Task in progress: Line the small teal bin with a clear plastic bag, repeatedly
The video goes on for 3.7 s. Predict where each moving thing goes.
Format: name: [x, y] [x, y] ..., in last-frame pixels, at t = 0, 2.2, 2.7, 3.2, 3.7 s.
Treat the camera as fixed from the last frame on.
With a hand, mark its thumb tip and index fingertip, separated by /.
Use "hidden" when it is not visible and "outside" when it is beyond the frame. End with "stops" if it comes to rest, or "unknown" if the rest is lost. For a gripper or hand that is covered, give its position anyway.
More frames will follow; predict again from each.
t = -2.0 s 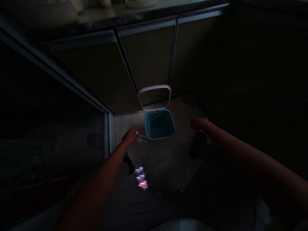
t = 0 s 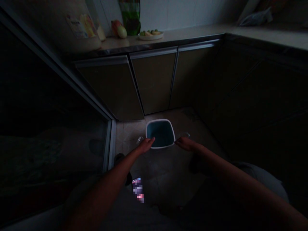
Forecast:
white hinged bin rim: [160, 133] [160, 133] [158, 129] [157, 111] [157, 107]

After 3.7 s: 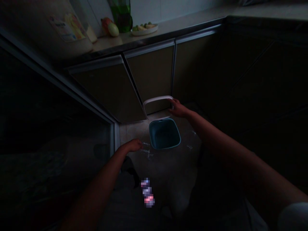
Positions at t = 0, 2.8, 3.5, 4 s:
clear plastic bag: [166, 153] [171, 138] [164, 138] [168, 141]
left hand: [141, 148]/[141, 151] [114, 134]/[119, 127] [126, 158]/[129, 124] [139, 154]/[134, 124]

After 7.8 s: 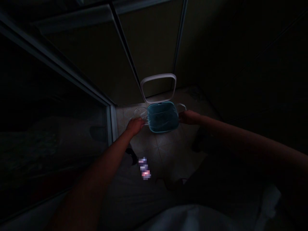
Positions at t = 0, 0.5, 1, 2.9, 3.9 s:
left hand: [143, 125]/[144, 125] [144, 129]/[146, 129] [145, 134]/[146, 136] [145, 106]/[146, 108] [147, 106]/[148, 108]

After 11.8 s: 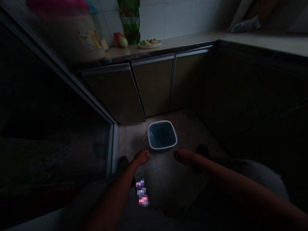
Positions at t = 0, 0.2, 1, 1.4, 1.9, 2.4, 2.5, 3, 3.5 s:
white hinged bin rim: [162, 135] [162, 135] [162, 133] [161, 134] [162, 133] [159, 116] [159, 111] stops
right hand: [175, 156]/[175, 158] [176, 140]/[172, 132] [184, 121]/[185, 106] [173, 143]/[171, 143] [172, 148]/[171, 148] [170, 112]/[168, 113] [170, 110]/[167, 108] [169, 110]/[168, 101] [177, 128]/[176, 129]

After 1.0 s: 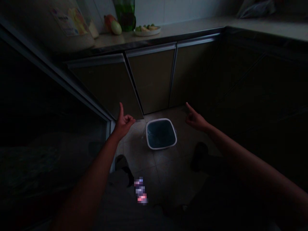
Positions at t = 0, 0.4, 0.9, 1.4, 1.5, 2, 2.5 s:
white hinged bin rim: [161, 133] [161, 134] [161, 133] [158, 115] [158, 110] stops
left hand: [136, 120]/[123, 104] [152, 150]/[153, 144] [154, 164]/[157, 156] [151, 164]/[155, 150] [151, 163]/[155, 150] [151, 154]/[154, 148] [144, 141]/[145, 141]
right hand: [186, 121]/[186, 105] [173, 143]/[171, 143] [172, 149]/[171, 149] [170, 111]/[168, 113] [170, 109]/[167, 106] [169, 109]/[168, 98] [177, 127]/[175, 128]

